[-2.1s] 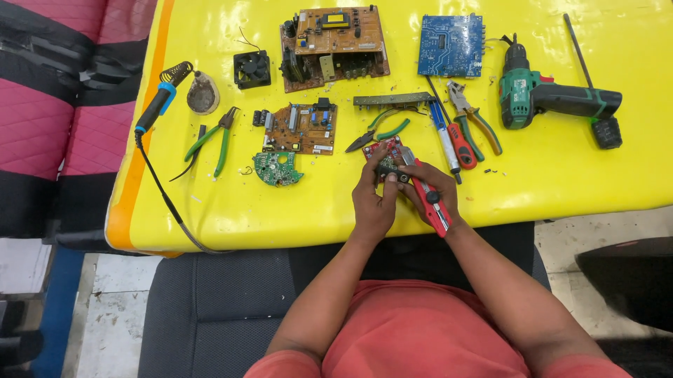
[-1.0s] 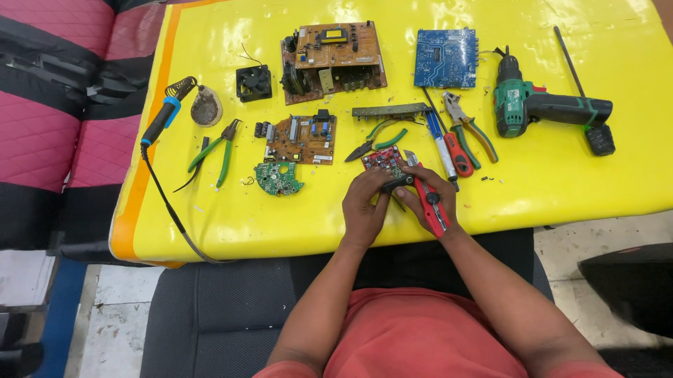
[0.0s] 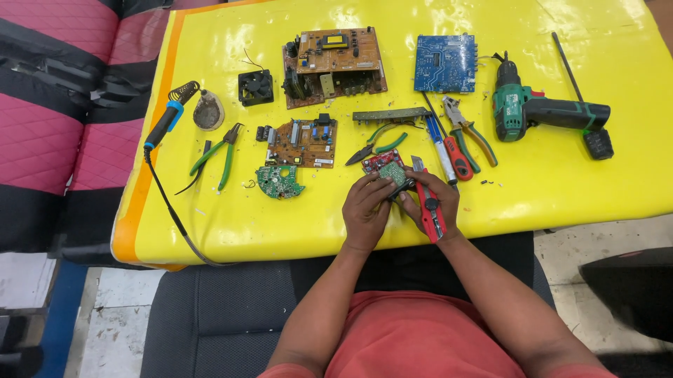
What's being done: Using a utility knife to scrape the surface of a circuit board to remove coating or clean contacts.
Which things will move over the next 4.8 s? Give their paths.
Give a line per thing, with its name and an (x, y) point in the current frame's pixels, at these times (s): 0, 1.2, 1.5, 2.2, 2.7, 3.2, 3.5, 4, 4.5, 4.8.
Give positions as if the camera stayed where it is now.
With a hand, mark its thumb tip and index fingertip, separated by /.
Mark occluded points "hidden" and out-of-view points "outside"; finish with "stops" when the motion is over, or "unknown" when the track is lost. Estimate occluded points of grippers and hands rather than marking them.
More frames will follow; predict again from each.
left hand: (390, 191)/(396, 185) (366, 172)/(370, 156) (364, 169)/(370, 155) (373, 175)/(375, 158) (371, 176)/(373, 161) (380, 179)/(375, 160) (374, 177)/(372, 160) (360, 174)/(368, 160) (372, 180)/(369, 159) (368, 178)/(369, 160)
right hand: (401, 193)/(407, 173) (404, 187)/(405, 174) (403, 189)/(406, 176) (390, 200)/(411, 163) stops

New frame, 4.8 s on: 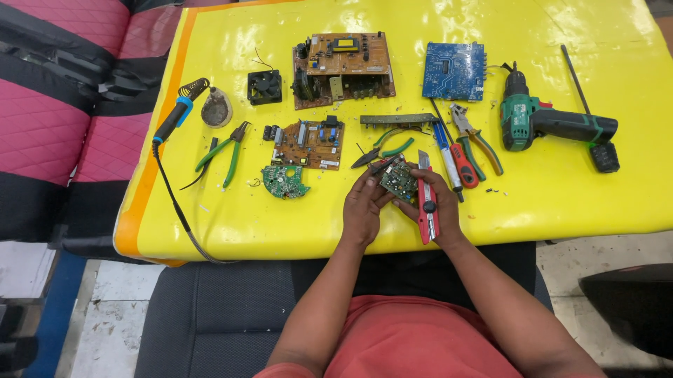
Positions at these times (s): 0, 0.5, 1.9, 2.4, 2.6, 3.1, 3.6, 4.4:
red utility knife: (427, 202) (421, 208) (454, 201) (453, 203) (452, 205) (442, 203) stops
small dark green circuit board with wire: (399, 180) (391, 187) (398, 188) (399, 189) (397, 192) (395, 190) (403, 198) (408, 202)
left hand: (374, 182)/(376, 164) (374, 178)/(378, 165) (409, 195)/(404, 166) (406, 197)/(405, 181) (405, 198)/(404, 184) (390, 181)/(391, 173) (408, 195)/(400, 180) (400, 184)/(406, 186)
right hand: (394, 203)/(412, 173) (388, 213)/(403, 180) (417, 194)/(428, 175) (414, 198)/(427, 179) (412, 203)/(423, 183) (405, 200)/(417, 178) (409, 190)/(413, 180) (408, 191)/(412, 184)

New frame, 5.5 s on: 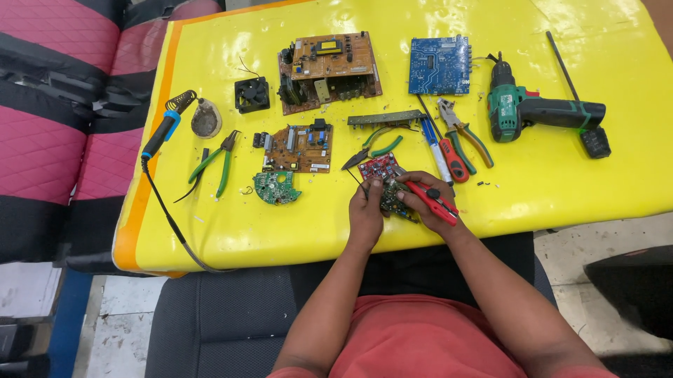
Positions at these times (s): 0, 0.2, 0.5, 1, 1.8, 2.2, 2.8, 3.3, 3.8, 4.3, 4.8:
red utility knife: (428, 198) (426, 198) (437, 192) (431, 186) (426, 182) (437, 177) (438, 184) (435, 190) (438, 192) (438, 195) (441, 197)
small dark green circuit board with wire: (392, 197) (391, 197) (394, 184) (392, 194) (398, 204) (391, 190) (395, 178) (383, 175) (385, 176) stops
left hand: (376, 182)/(382, 180) (374, 181)/(381, 179) (375, 187)/(371, 168) (379, 191)/(377, 173) (390, 196)/(379, 185) (378, 189)/(370, 167) (393, 203)/(376, 160) (383, 195)/(361, 161) (380, 192)/(364, 162) (384, 193)/(364, 162) (387, 194)/(365, 159)
right hand: (396, 196)/(399, 181) (397, 196)/(399, 180) (404, 183)/(409, 168) (396, 177)/(406, 159) (387, 188)/(391, 181) (400, 173)/(403, 160) (405, 174)/(412, 163) (403, 182)/(409, 165) (403, 189)/(411, 169) (403, 192)/(410, 171) (403, 193)/(409, 176)

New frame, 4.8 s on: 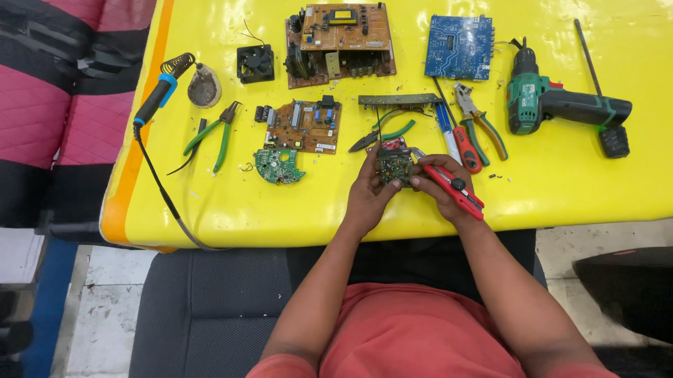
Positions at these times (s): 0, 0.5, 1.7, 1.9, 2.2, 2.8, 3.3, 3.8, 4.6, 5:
red utility knife: (452, 188) (462, 187) (432, 199) (435, 198) (433, 198) (433, 198) (435, 198) (437, 199) stops
left hand: (398, 181)/(377, 142) (392, 180)/(383, 148) (388, 174)/(381, 157) (383, 173)/(376, 159) (384, 173)/(378, 158) (385, 172)/(378, 159) (385, 173)/(378, 158) (384, 172)/(377, 155) (388, 173)/(383, 158) (390, 174)/(384, 160)
right hand: (413, 181)/(421, 163) (427, 174)/(427, 156) (401, 180)/(400, 168) stops

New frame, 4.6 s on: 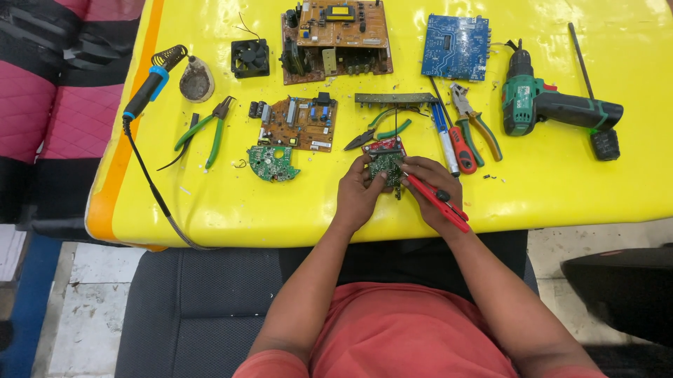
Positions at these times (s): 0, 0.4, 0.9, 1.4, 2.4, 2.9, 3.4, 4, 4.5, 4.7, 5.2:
red utility knife: (436, 200) (438, 201) (434, 202) (430, 204) (433, 204) (426, 210) stops
right hand: (401, 178)/(401, 167) (402, 181)/(401, 169) (401, 182)/(399, 170) (401, 182)/(399, 170) (402, 182)/(400, 171) (401, 188)/(395, 175) (402, 191)/(395, 176) stops

